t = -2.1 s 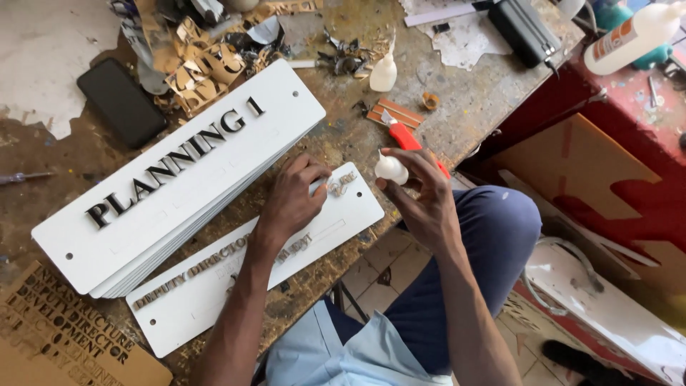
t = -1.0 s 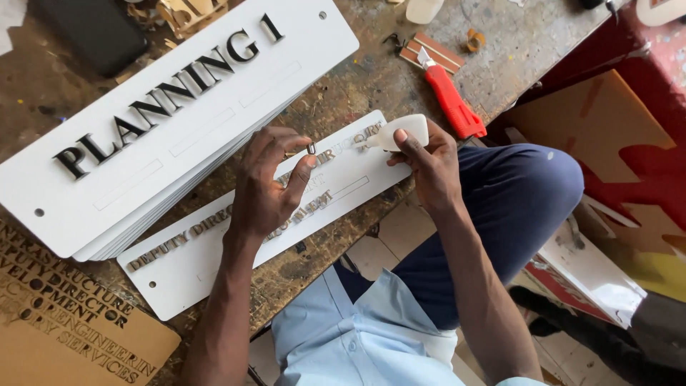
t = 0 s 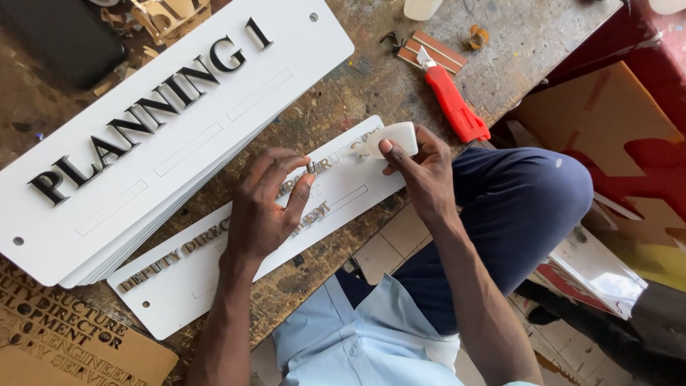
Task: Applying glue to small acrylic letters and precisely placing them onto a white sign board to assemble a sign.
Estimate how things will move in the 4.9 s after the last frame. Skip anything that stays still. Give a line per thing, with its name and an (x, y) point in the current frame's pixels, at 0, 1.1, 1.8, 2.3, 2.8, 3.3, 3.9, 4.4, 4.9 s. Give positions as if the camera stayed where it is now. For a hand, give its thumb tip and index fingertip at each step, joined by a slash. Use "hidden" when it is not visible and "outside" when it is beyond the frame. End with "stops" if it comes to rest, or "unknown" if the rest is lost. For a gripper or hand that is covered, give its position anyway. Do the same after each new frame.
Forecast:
small white glue bottle: (393, 140) (395, 141) (398, 142) (400, 139) (397, 137) (399, 139) (409, 134) (384, 88) (363, 86)
small acrylic letter U: (311, 167) (316, 169) (314, 169) (313, 169) (313, 170) (314, 169) (322, 178) (318, 176) (317, 170)
left hand: (310, 175)/(309, 162) (316, 179)/(315, 165) (313, 178)/(313, 164) (312, 178)/(312, 163) (313, 177)/(313, 162) (313, 178)/(313, 164) (320, 185)/(321, 170) (316, 183)/(313, 173) (313, 182)/(310, 166)
right hand: (380, 143)/(386, 141) (382, 143)/(387, 141) (386, 143)/(390, 140) (389, 138)/(393, 136) (386, 137)/(390, 135) (387, 139)/(391, 137) (411, 133)/(412, 122) (372, 100)/(376, 68) (408, 107)/(419, 94)

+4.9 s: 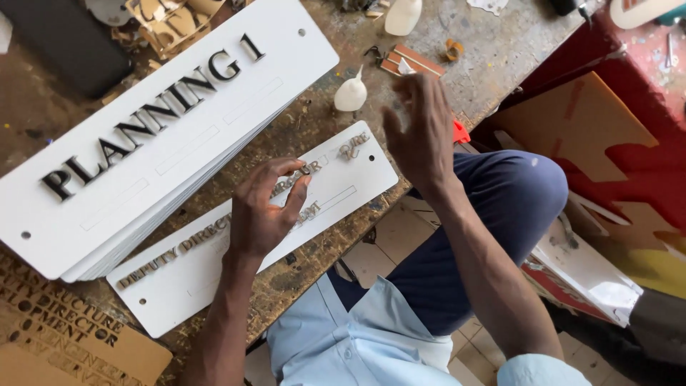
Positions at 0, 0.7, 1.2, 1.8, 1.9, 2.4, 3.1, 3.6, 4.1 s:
small acrylic letter U: (307, 169) (316, 175) (318, 177) (325, 162) (324, 163) (321, 161) stops
left hand: (303, 181)/(300, 166) (312, 181)/(309, 168) (315, 183)/(315, 170) (319, 176)/(309, 157) (319, 175)/(310, 157) (321, 170)/(313, 155) (321, 164)/(315, 159) stops
right hand: (390, 111)/(398, 98) (322, 176)/(311, 170) (324, 178)/(313, 174) (331, 166)/(327, 158) (328, 166)/(324, 160) (326, 162)/(320, 155) stops

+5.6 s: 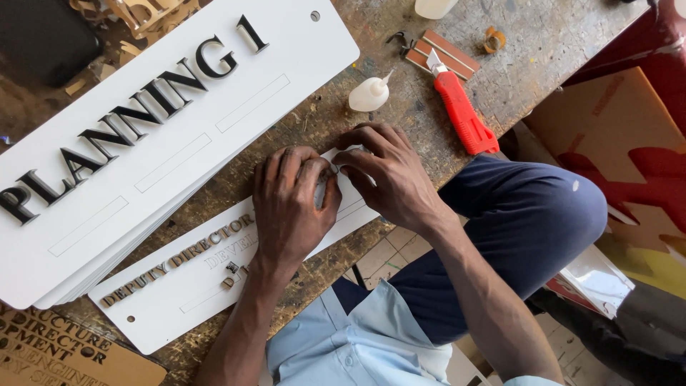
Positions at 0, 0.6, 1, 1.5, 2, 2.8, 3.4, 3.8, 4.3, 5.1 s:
left hand: (328, 176)/(325, 170) (327, 175)/(324, 169) (327, 174)/(324, 168) (327, 179)/(324, 170) (324, 182)/(325, 170) (328, 177)/(325, 169) (328, 177)/(325, 167) (328, 176)/(326, 166) (320, 180)/(321, 162) (273, 183)/(285, 174)
right hand: (342, 167)/(334, 165) (341, 167)/(330, 164) (341, 168)/(329, 164) (342, 168)/(332, 165) (341, 169)/(333, 166) (341, 167)/(335, 166) (341, 166)/(334, 164) (342, 166)/(334, 164) (349, 164)/(339, 162) (401, 158)/(390, 145)

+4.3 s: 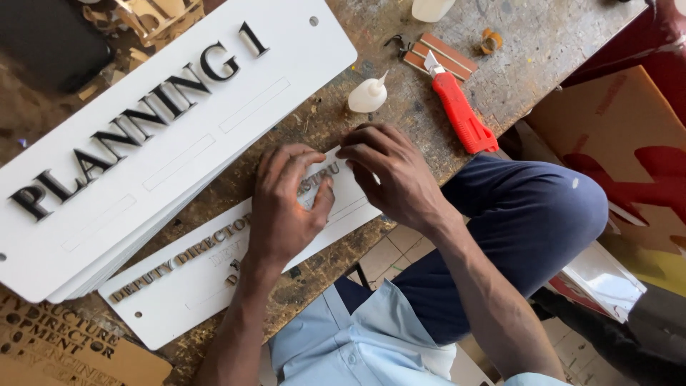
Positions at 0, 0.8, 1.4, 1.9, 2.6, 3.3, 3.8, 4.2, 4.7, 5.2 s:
small white glue bottle: (368, 95) (368, 95) (368, 95) (368, 95) (368, 95) (368, 95) (368, 95) (368, 94) (392, 109) (389, 165)
small acrylic letter C: hidden (352, 157) (352, 157) (352, 157) (352, 157) (352, 157) (352, 157) (350, 155) (347, 153) (333, 145)
left hand: (321, 179)/(321, 161) (273, 180)/(285, 172) (265, 186)/(281, 176) (269, 183)/(286, 174) (306, 174)/(312, 165) (291, 172)/(306, 161) (320, 170)/(321, 156) (338, 159)/(347, 147) (341, 161)/(345, 152) (329, 154)/(333, 141)
right hand: (349, 163)/(339, 161) (400, 157)/(390, 145) (400, 156)/(390, 143) (396, 153)/(388, 141) (384, 144)/(383, 132) (387, 146)/(383, 135) (392, 110)/(397, 88) (359, 110)/(358, 78) (381, 128)/(384, 97) (397, 181)/(381, 160)

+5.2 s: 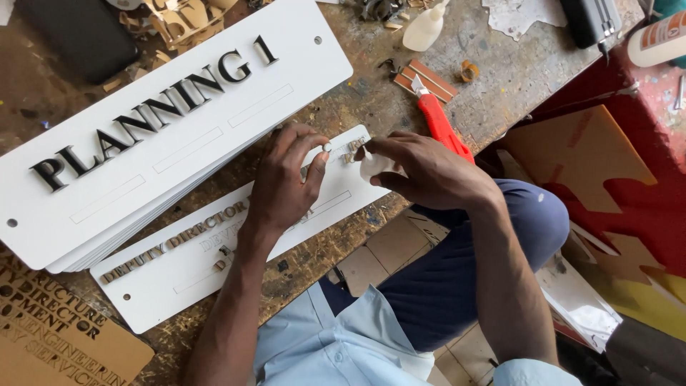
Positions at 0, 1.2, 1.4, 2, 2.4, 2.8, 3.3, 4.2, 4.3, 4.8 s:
small white glue bottle: (376, 166) (381, 175) (383, 172) (385, 155) (378, 152) (382, 153) (380, 153) (394, 159) (392, 158) (384, 159)
small acrylic letter C: (327, 147) (350, 164) (351, 164) (349, 158) (350, 163) (350, 163) (332, 164) (299, 164) stops
left hand: (323, 153)/(328, 143) (343, 170)/(349, 158) (344, 170)/(351, 157) (342, 164)/(348, 153) (346, 167)/(351, 155) (344, 170)/(351, 157) (336, 174)/(337, 163) (298, 174)/(298, 162) stops
right hand: (381, 179)/(369, 161) (376, 188)/(374, 171) (379, 187)/(378, 169) (364, 174)/(366, 155) (354, 169)/(360, 154) (354, 168)/(357, 155) (352, 173)/(352, 156) (376, 164)/(389, 149) (376, 162)/(387, 149) (369, 161)/(379, 154)

